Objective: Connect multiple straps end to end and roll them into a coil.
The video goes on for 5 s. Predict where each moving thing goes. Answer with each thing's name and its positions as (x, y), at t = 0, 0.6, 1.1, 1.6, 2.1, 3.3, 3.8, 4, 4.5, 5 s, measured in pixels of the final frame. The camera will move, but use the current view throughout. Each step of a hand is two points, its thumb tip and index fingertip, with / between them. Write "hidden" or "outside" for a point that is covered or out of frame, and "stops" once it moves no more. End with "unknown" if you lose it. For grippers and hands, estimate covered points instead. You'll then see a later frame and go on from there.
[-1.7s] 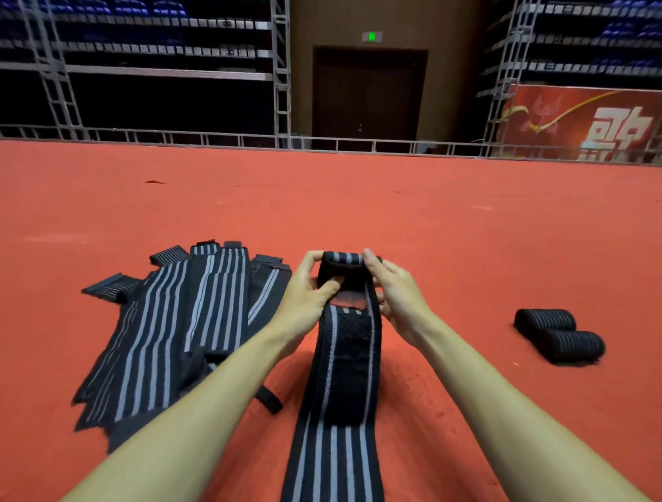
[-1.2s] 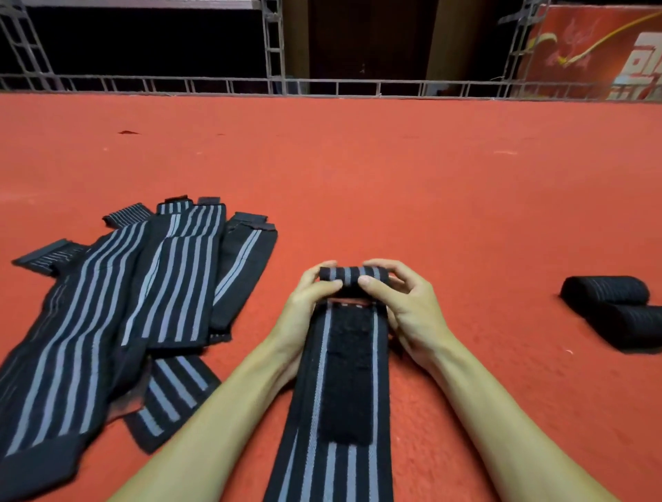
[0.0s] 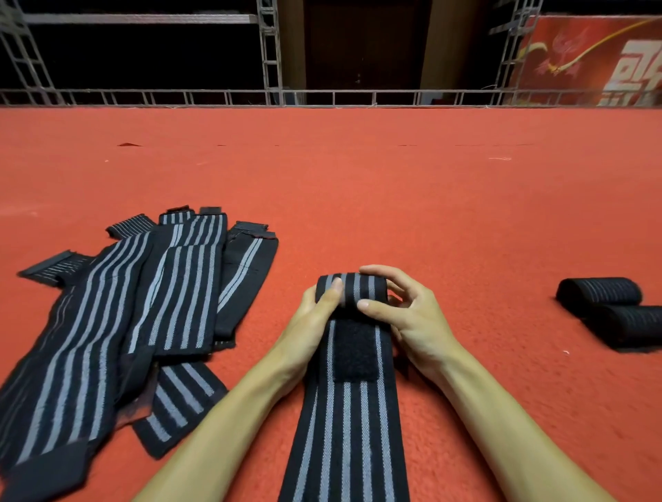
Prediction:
black and grey striped strap pair: (352, 342) (346, 337) (361, 335) (356, 335) (365, 341) (364, 319) (371, 309) (361, 314) (437, 341) outside
left hand: (347, 282)/(344, 283) (341, 305)/(337, 267) (339, 282)/(348, 283) (359, 309)/(338, 257) (352, 286)/(342, 263) (355, 305)/(344, 274) (361, 312)/(353, 273) (355, 303)/(345, 286) (432, 341)/(409, 306) outside/(640, 345)
right hand: (357, 308)/(359, 273) (367, 267)/(350, 284) (379, 278)/(366, 289) (370, 269)/(359, 270) (366, 291)/(363, 269) (366, 298)/(373, 243) (368, 280)/(367, 278) (363, 316)/(360, 277) (433, 327)/(424, 303) outside

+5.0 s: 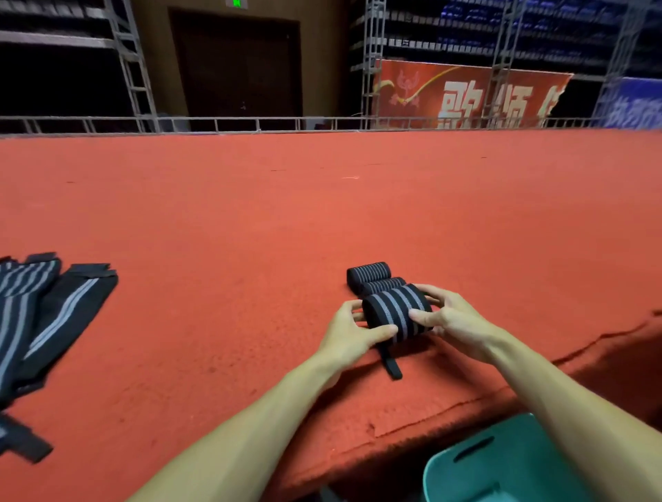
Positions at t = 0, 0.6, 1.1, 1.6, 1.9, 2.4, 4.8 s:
black and grey striped strap pair: (396, 313) (399, 304) (412, 305) stops
black strap with grey stripes: (15, 316) (15, 316) (15, 316) (15, 316) outside (20, 330) (143, 312)
left hand: (396, 331)/(371, 306) (397, 314)/(370, 294) (223, 338)/(233, 319) outside outside outside (157, 311)/(177, 297)
right hand: (411, 317)/(404, 291) (408, 304)/(415, 280) (287, 311)/(278, 296) (18, 374)/(20, 369) outside/(34, 350) (36, 314)/(39, 328) (136, 170)/(123, 157)

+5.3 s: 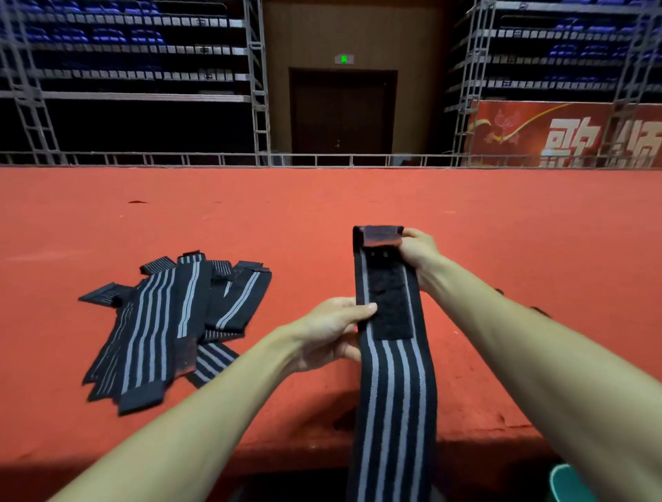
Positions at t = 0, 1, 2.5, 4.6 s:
black strap with grey stripes: (393, 336) (361, 361) stops
black strap with grey stripes: hidden hidden (149, 323) (247, 297)
black strap with double centre stripe: (188, 305) (188, 305) (188, 305) (183, 332)
left hand: (378, 306)/(390, 316) (336, 333)/(340, 323) (148, 311)/(147, 304) (162, 373)/(194, 371)
right hand: (387, 249)/(384, 238) (364, 299)/(362, 288) (153, 327)/(172, 328) (316, 287)/(306, 272)

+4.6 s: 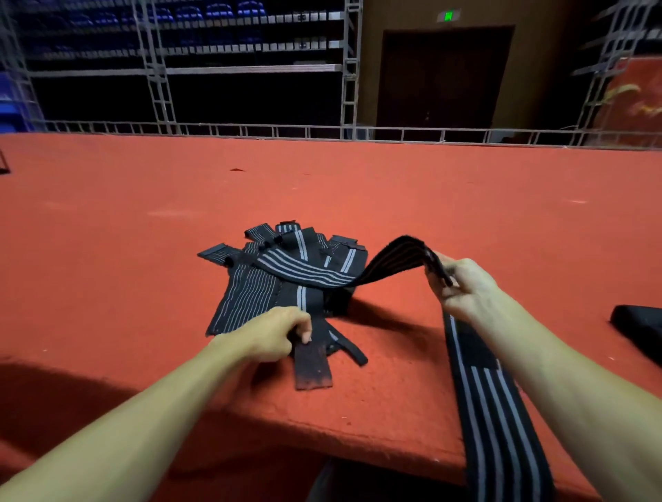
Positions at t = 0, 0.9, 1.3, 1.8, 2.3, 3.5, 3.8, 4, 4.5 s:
black strap with grey stripes: (488, 388) (488, 388) (488, 388) (488, 388) (488, 388) (488, 388) (479, 363) (479, 365) (524, 345)
black strap with grey stripes: (357, 276) (416, 286) (429, 282) (427, 281) (446, 279) (412, 366) (407, 374) (402, 372) (390, 371)
black strap with double centre stripe: (305, 305) (326, 309) stops
left hand: (274, 339)/(304, 343) (448, 263)/(439, 272) (437, 279)/(428, 290) (477, 269)/(472, 258) (481, 260)/(490, 262) (418, 313)/(418, 300) (424, 309)/(433, 303) (423, 310)/(432, 304) (482, 292)/(465, 281)
right hand: (434, 276)/(424, 257) (515, 229)/(523, 238) (559, 198)/(548, 205) (561, 195)/(547, 199) (540, 219)/(550, 201) (428, 256)/(432, 252) (480, 269)/(475, 271) (466, 280)/(469, 280) (516, 237)/(514, 229)

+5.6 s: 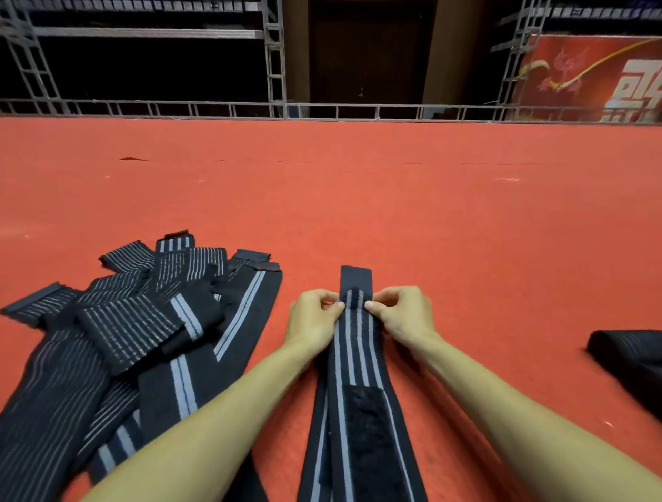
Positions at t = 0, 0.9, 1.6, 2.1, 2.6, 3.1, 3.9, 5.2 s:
black strap with grey stripes: (366, 414) (370, 426) hidden hidden (458, 486) (451, 475) (460, 463) (460, 442)
black strap with grey stripes: (319, 435) (317, 432) hidden (454, 491) (415, 471) (415, 462) (419, 444) (419, 421)
left hand: (339, 299)/(341, 295) (354, 276)/(350, 280) unknown
right hand: (365, 303)/(367, 301) (383, 280)/(376, 278) unknown

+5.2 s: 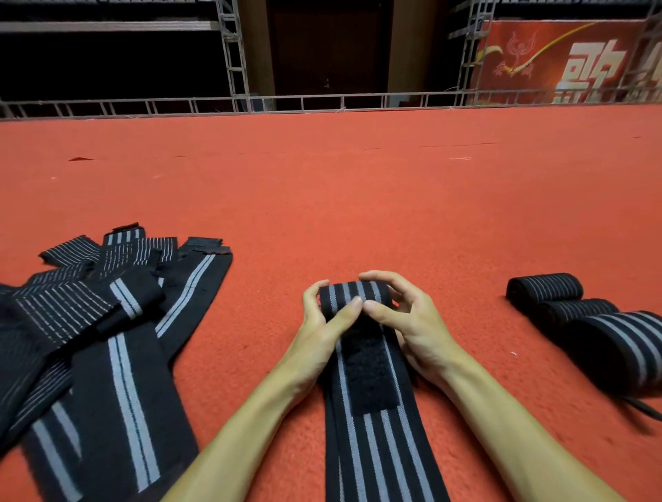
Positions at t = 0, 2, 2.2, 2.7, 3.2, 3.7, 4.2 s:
black strap with grey stripes: (370, 373) (370, 357) (373, 351) (364, 342) (368, 328) (357, 314) (367, 310)
black strap with grey stripes: (360, 375) (363, 357) (367, 351) (360, 342) (365, 328) (357, 314) (367, 310)
left hand: (364, 305)/(339, 279) (361, 331)/(347, 272) (374, 318)/(347, 277) (359, 301)/(349, 288) (370, 318)/(336, 264) (355, 316)/(331, 272) (366, 331)/(348, 270)
right hand: (362, 308)/(358, 281) (362, 279)/(357, 288) (368, 278)/(370, 272) (368, 282)/(357, 276) (368, 286)/(368, 274) (361, 298)/(363, 267) (370, 283)/(363, 285)

